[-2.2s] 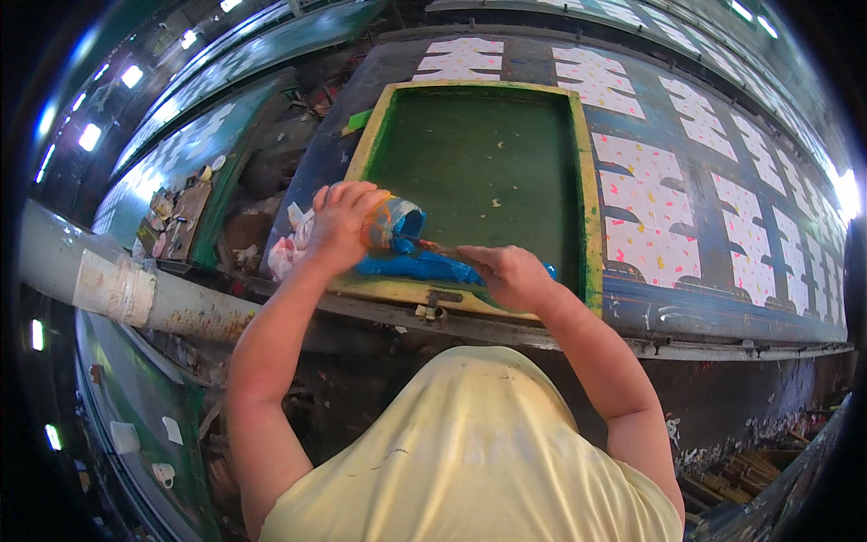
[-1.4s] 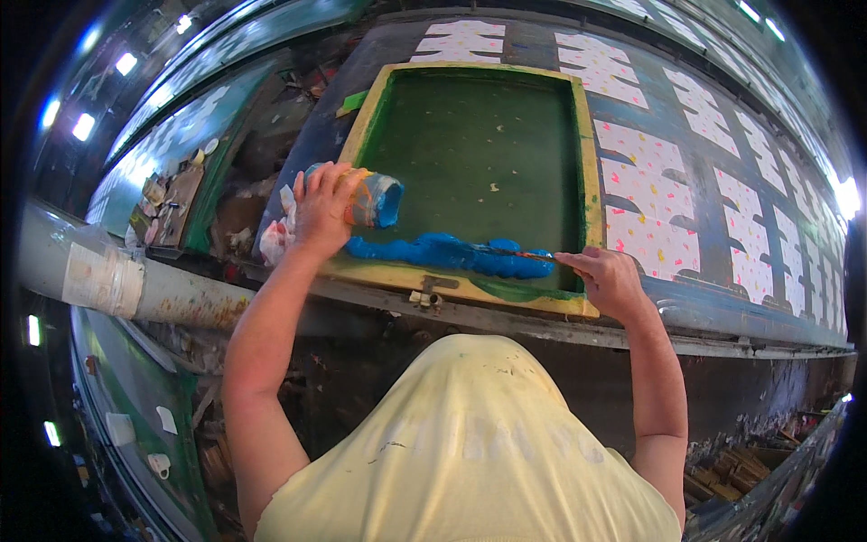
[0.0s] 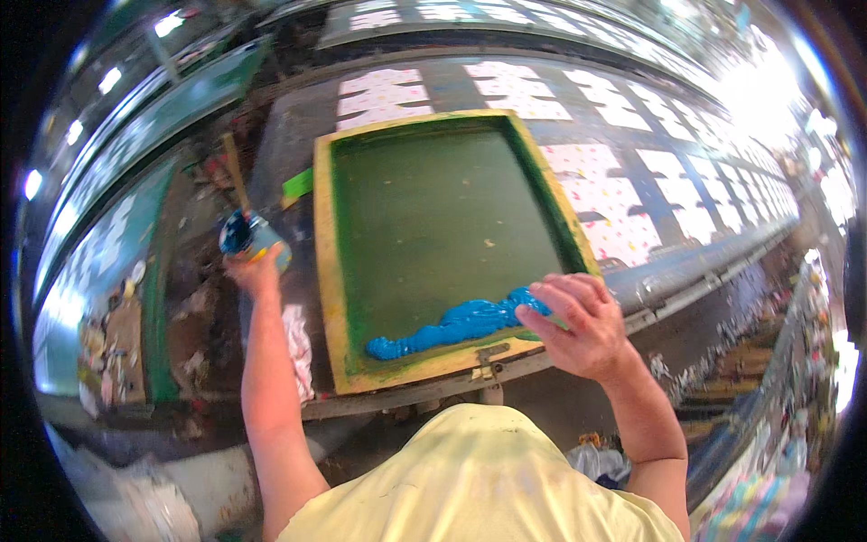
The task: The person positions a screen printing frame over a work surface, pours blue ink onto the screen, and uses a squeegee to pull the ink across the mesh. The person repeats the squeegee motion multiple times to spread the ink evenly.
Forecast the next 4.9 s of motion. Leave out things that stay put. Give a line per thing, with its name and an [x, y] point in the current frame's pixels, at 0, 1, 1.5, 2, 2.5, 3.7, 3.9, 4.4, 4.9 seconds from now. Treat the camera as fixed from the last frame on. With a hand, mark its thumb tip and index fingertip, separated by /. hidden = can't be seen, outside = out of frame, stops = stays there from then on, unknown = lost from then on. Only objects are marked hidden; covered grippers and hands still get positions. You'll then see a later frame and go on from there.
blue ink can with yellow patch: [255, 241] [274, 256] stops
wooden squeegee with yellow blade: hidden hidden [793, 383] [793, 383] [793, 383] [793, 383] [794, 392] [783, 398] [808, 369]
left hand: [275, 244]/[231, 245] [502, 292]/[501, 293] [682, 263]/[691, 257] [749, 247]/[755, 248] [783, 279]/[789, 280] [796, 273]/[801, 272] [796, 280]/[801, 280] [800, 297]/[804, 300] [803, 317]/[806, 322]
right hand: [539, 323]/[522, 309] [659, 369]/[667, 355] [709, 379]/[718, 367] [755, 338]/[760, 329] [790, 353]/[794, 349] [797, 366]/[801, 368] [791, 393]/[794, 399] [784, 390]/[784, 399] [807, 356]/[806, 359]

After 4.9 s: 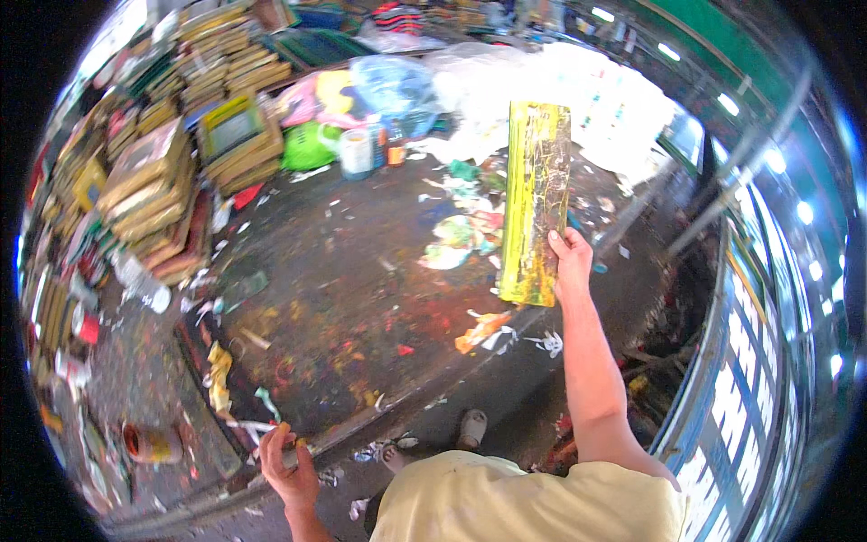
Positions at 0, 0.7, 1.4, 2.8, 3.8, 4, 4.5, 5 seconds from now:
wooden squeegee with yellow blade: [535, 203] [610, 314] [659, 297] [749, 287] [762, 271] [766, 266] [741, 241] [731, 242]
crumpled green and white rag: [454, 241] [454, 241] [482, 239] hidden hidden hidden hidden hidden
left hand: [297, 449]/[285, 427] [575, 278]/[579, 260] [469, 221]/[475, 208] [612, 254]/[602, 261] [655, 212]/[654, 211] [666, 201]/[665, 201] [731, 231]/[735, 232] [735, 256]/[737, 257]
right hand: [549, 232]/[548, 228] [629, 341]/[628, 317] [655, 309]/[658, 302] [756, 283]/[754, 280] [765, 267]/[767, 272] [766, 262]/[768, 266] [742, 243]/[744, 241] [728, 242]/[730, 244]

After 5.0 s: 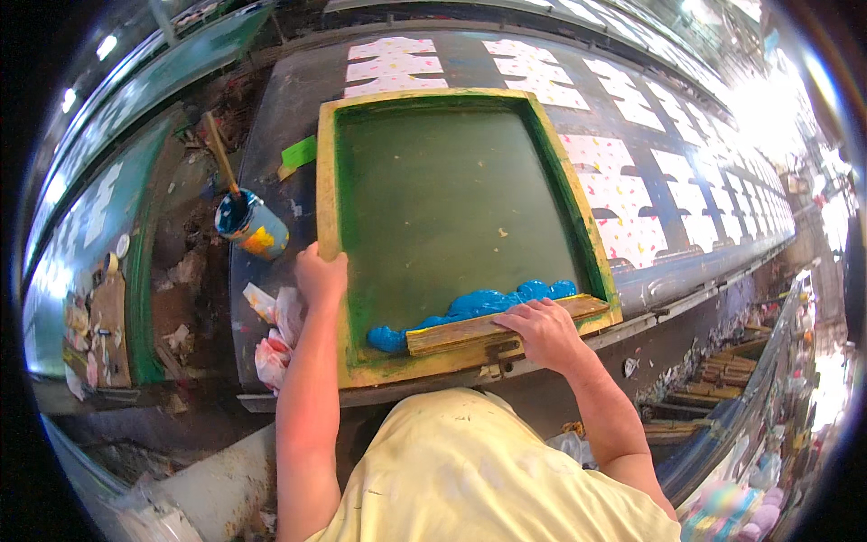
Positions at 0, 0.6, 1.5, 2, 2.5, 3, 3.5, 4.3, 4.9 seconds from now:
wooden squeegee with yellow blade: [507, 325] [504, 323] [451, 150] [449, 116] [472, 213] [499, 327] [502, 331] [497, 337] [567, 303]
wooden printing frame with green mesh: [454, 221] [454, 221] [454, 221] [454, 221] [454, 221] [454, 221] [454, 221] [465, 216] [529, 195]
left hand: [342, 253]/[319, 242] [333, 268]/[315, 253] [334, 268]/[313, 259] [331, 268]/[310, 262] [332, 252]/[311, 249] [338, 245]/[312, 252] [322, 250]/[299, 260] [322, 266]/[304, 264] [369, 228]/[351, 227]
right hand: [521, 333]/[501, 320] [509, 340]/[494, 321] [458, 152]/[440, 146] [456, 116]/[435, 108] [482, 216]/[460, 207] [494, 344]/[485, 324] [562, 292]/[563, 274] [586, 261]/[590, 232] [628, 237]/[630, 218]

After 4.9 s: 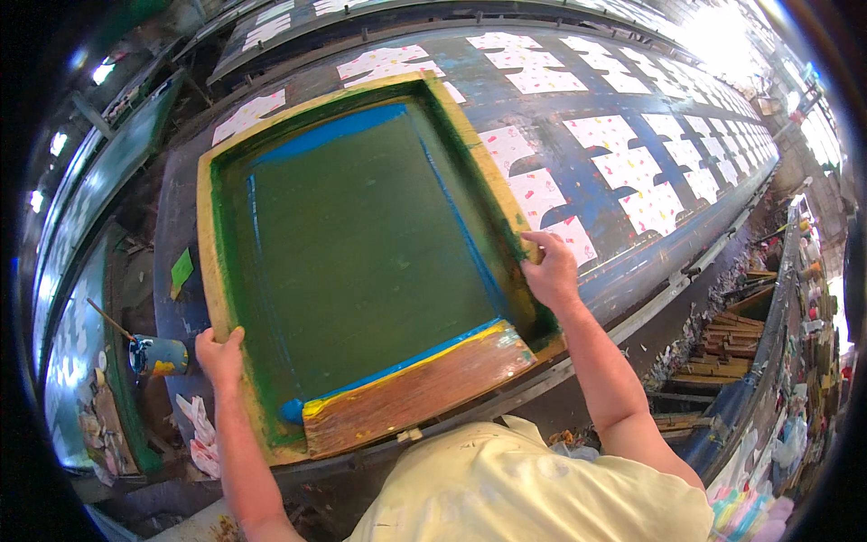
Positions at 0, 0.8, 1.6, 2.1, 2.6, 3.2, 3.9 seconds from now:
wooden squeegee with yellow blade: [417, 388] [545, 342] [555, 331] [564, 307] [561, 316] [472, 156] [457, 132]
wooden printing frame with green mesh: [368, 257] [468, 221] [478, 223] [484, 218] [491, 215] [482, 228] [478, 226]
left hand: [238, 333]/[226, 333] [378, 300]/[356, 303] [393, 293]/[364, 294] [409, 307]/[382, 286] [411, 312]/[393, 291] [403, 322]/[391, 307] [402, 323]/[390, 308]
right hand: [527, 261]/[526, 235] [619, 236]/[616, 216] [600, 339]/[582, 324] [581, 312]/[560, 306] [582, 323]/[559, 315] [482, 157]/[460, 153] [469, 128]/[447, 126]

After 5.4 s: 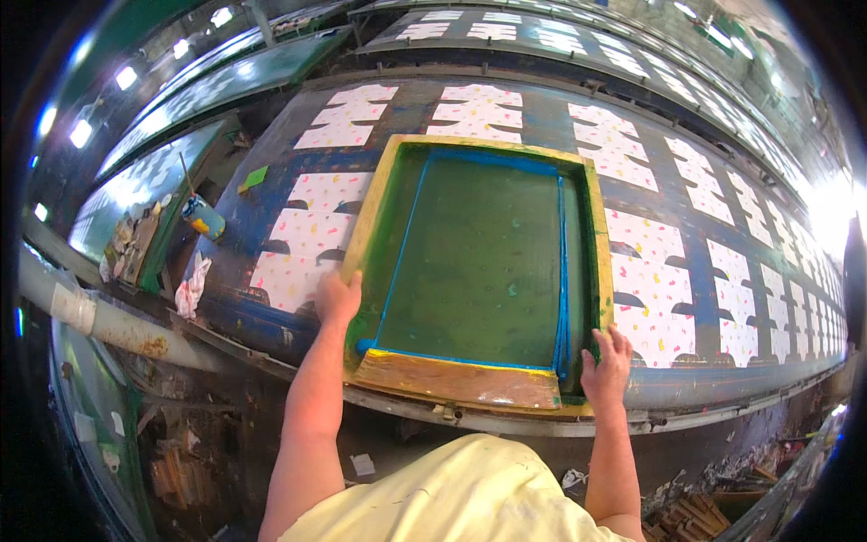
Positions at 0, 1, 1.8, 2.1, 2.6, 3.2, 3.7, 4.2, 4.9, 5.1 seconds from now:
wooden squeegee with yellow blade: [457, 381] [457, 386] [617, 405] [625, 409] [626, 410] [630, 404] [641, 397] [643, 357] [643, 194] [643, 190]
wooden printing frame with green mesh: [477, 264] [499, 262] [632, 284] [639, 289] [642, 298] [627, 300] [634, 300] [639, 296] [627, 291] [626, 286]
left hand: [358, 272]/[343, 278] [335, 275]/[326, 265] [514, 311]/[504, 299] [521, 320]/[512, 310] [524, 323]/[513, 313] [530, 335]/[520, 300] [535, 330]/[527, 298] [544, 328]/[534, 304] [535, 335]/[528, 308] [535, 333]/[528, 307]
right hand: [585, 353]/[596, 332] [605, 333]/[615, 307] [706, 352]/[716, 330] [709, 351]/[718, 330] [709, 352]/[718, 331] [666, 414]/[662, 396] [659, 405]/[650, 387] [657, 365]/[648, 345] [642, 195]/[631, 186] [644, 194]/[633, 184]

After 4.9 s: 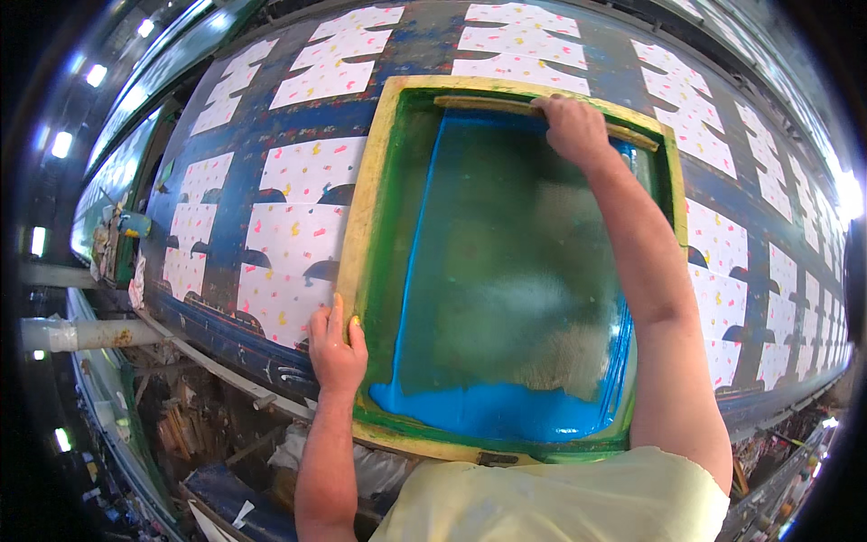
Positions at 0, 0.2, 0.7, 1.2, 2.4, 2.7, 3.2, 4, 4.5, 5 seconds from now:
wooden squeegee with yellow blade: [549, 117] [552, 110] [544, 274] [508, 423] [517, 405] [605, 413] [671, 426] stops
wooden printing frame with green mesh: [512, 264] [513, 256] [516, 271] [525, 271] [556, 297] [646, 306] [703, 310] [703, 313] stops
left hand: [353, 323]/[336, 295] [353, 321]/[338, 293] [364, 306]/[343, 282] [371, 293]/[349, 283] [344, 276]/[335, 259] [443, 297]/[432, 276] [557, 347]/[549, 330] [563, 351]/[551, 334] [559, 361]/[552, 323] [554, 361]/[548, 318]
right hand: [555, 118]/[537, 105] [562, 117]/[545, 101] [561, 287]/[540, 267] [502, 437]/[505, 417] [664, 383]/[691, 355] [713, 382]/[732, 356] [739, 386]/[756, 365] [736, 394]/[753, 374] [734, 406]/[750, 385] [733, 407]/[749, 388]

